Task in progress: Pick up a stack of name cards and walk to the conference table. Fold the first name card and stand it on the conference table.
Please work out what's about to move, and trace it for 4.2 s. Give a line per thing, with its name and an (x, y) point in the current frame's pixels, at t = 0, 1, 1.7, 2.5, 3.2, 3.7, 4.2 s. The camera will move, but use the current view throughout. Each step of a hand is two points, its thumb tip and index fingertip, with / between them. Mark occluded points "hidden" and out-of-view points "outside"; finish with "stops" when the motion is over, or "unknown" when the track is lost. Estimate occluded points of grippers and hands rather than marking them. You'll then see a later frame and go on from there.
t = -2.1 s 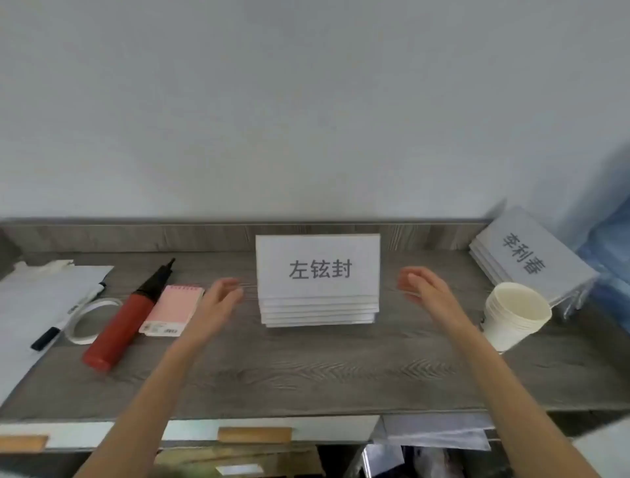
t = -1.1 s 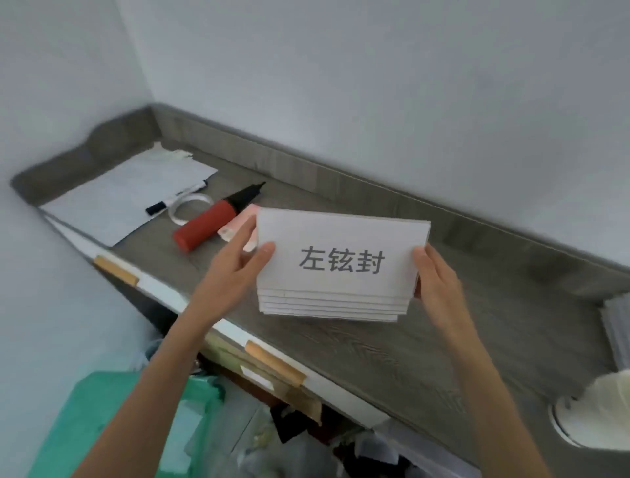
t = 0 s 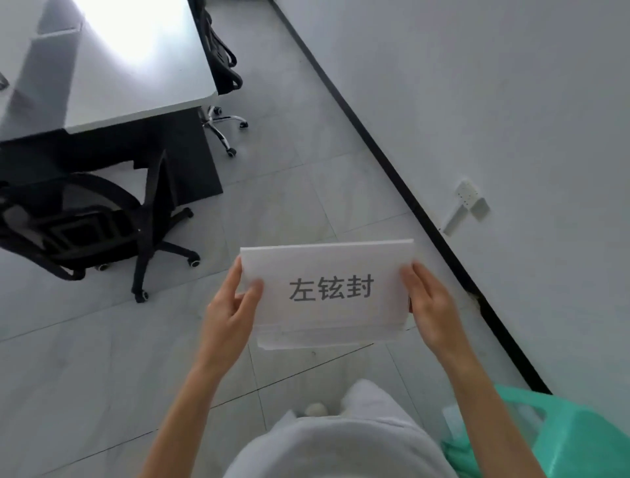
stack of white name cards: (330, 296) (236, 47) (155, 21) (130, 33) stops
white name card 左铉封: (330, 287) (233, 39) (152, 17) (127, 28) outside (42, 53) (30, 91)
left hand: (261, 278)/(250, 250) (199, 35)/(192, 35) (140, 15)/(122, 21) (112, 29)/(99, 35) outside (6, 57)/outside (18, 106)/outside
right hand: (406, 264)/(388, 262) (258, 10)/(251, 23) outside (126, 9)/(121, 17) outside (60, 34)/(55, 33) (46, 72)/(45, 71)

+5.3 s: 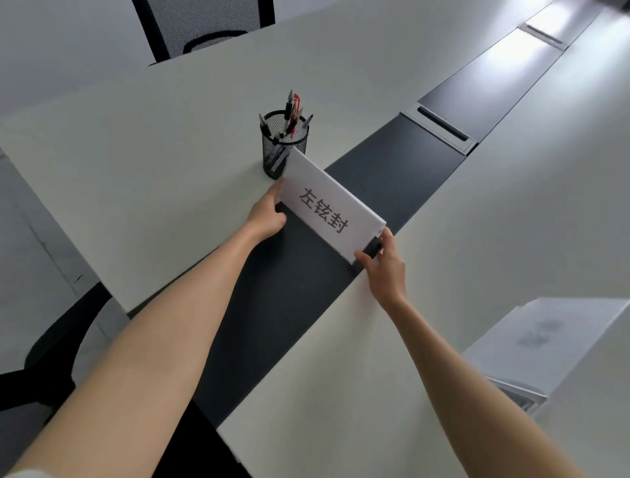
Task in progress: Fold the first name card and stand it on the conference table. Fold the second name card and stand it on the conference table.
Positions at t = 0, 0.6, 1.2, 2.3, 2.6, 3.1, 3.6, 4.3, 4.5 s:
white name card 李杰: (541, 340) (541, 340) (541, 340) (619, 225) (556, 194) (525, 183) (507, 149) (511, 146) (511, 146)
left hand: (278, 222)/(285, 177) (293, 257)/(291, 232) (521, 463)/(500, 415) outside (562, 193)/(540, 187) (528, 205)/(502, 194) (509, 185)/(479, 163) (597, 184)/(596, 175) (606, 243)/(599, 228)
right hand: (358, 253)/(374, 225) (376, 281)/(396, 246) outside outside (594, 164)/(580, 156) (558, 157)/(542, 148) (550, 149)/(521, 132) (559, 204)/(537, 194) (561, 261)/(537, 257)

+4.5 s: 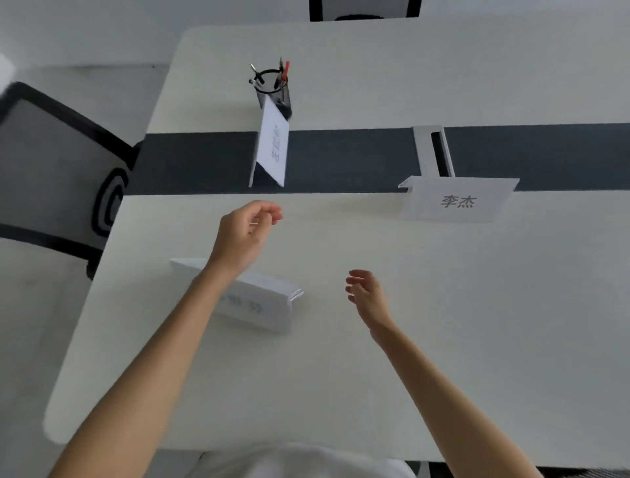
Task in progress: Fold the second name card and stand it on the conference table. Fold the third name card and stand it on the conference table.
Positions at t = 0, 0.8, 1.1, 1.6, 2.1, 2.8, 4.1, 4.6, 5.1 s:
stack of white name cards: (244, 298) (226, 304) (216, 359) outside outside outside outside outside outside
white name card 余世芬: (244, 298) (225, 303) (214, 360) outside outside outside outside outside outside
left hand: (267, 216)/(284, 213) (179, 256)/(190, 275) (176, 291)/(199, 296) outside outside outside outside outside outside
right hand: (355, 289)/(347, 275) (290, 291)/(275, 306) (276, 383)/(254, 407) outside unknown

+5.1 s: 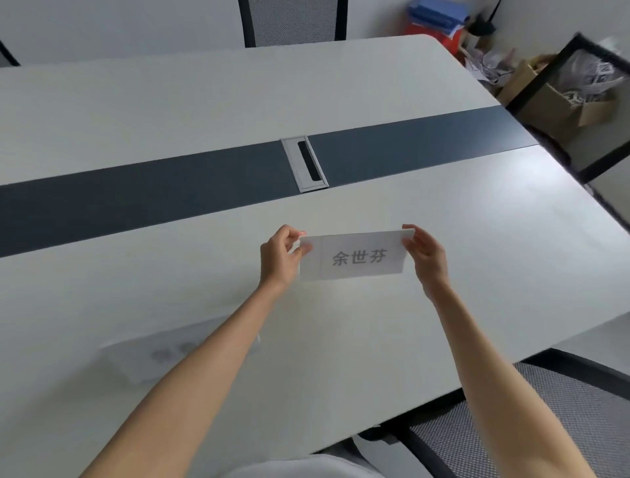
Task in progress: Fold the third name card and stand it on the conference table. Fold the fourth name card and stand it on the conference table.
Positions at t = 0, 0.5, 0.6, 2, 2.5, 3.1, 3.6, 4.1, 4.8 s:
stack of white name cards: (167, 353) (167, 353) (167, 353) (167, 353) (190, 346) (212, 395) outside outside outside
white name card 余世芬: (355, 255) (358, 252) (358, 253) (337, 188) stops
white name card 张春源: (167, 353) (167, 353) (167, 353) (167, 353) (190, 346) (211, 395) outside outside outside
left hand: (310, 245)/(302, 242) (307, 271)/(302, 256) (308, 291)/(307, 270) (291, 223)/(298, 218) (101, 344)/(104, 341) (153, 349)/(160, 359) outside outside outside
right hand: (403, 240)/(399, 231) (409, 250)/(407, 237) (406, 268)/(401, 251) (351, 257)/(337, 244) (256, 313)/(247, 307) (281, 386)/(281, 376) outside outside outside

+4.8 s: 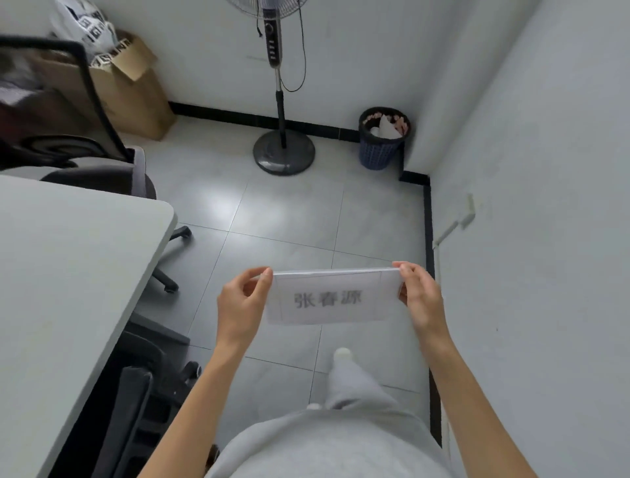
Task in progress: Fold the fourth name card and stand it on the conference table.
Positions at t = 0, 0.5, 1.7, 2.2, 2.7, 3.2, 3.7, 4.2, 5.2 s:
stack of white name cards: (332, 297) (225, 178) (10, 237) (15, 248) stops
white name card 张春源: (332, 297) (222, 164) outside outside outside outside outside outside outside
left hand: (269, 267)/(272, 266) (170, 198)/(168, 198) (15, 256)/(9, 272) outside outside outside outside outside outside
right hand: (401, 266)/(387, 268) (241, 131)/(234, 137) outside outside outside outside outside outside outside

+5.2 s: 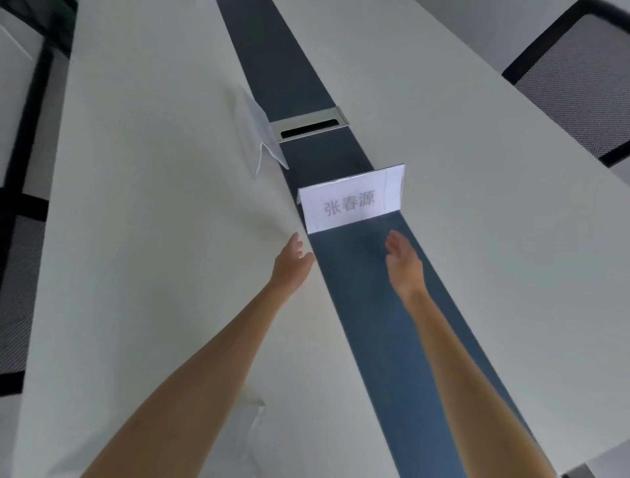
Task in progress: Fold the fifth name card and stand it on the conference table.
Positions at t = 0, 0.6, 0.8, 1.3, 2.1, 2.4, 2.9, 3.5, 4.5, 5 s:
stack of white name cards: (231, 439) (184, 456) (187, 457) outside hidden hidden outside outside outside outside
left hand: (310, 255)/(300, 233) (68, 440)/(92, 413) (69, 456)/(91, 436) outside unknown
right hand: (395, 261)/(391, 232) (252, 456)/(249, 423) (237, 471)/(243, 435) outside unknown

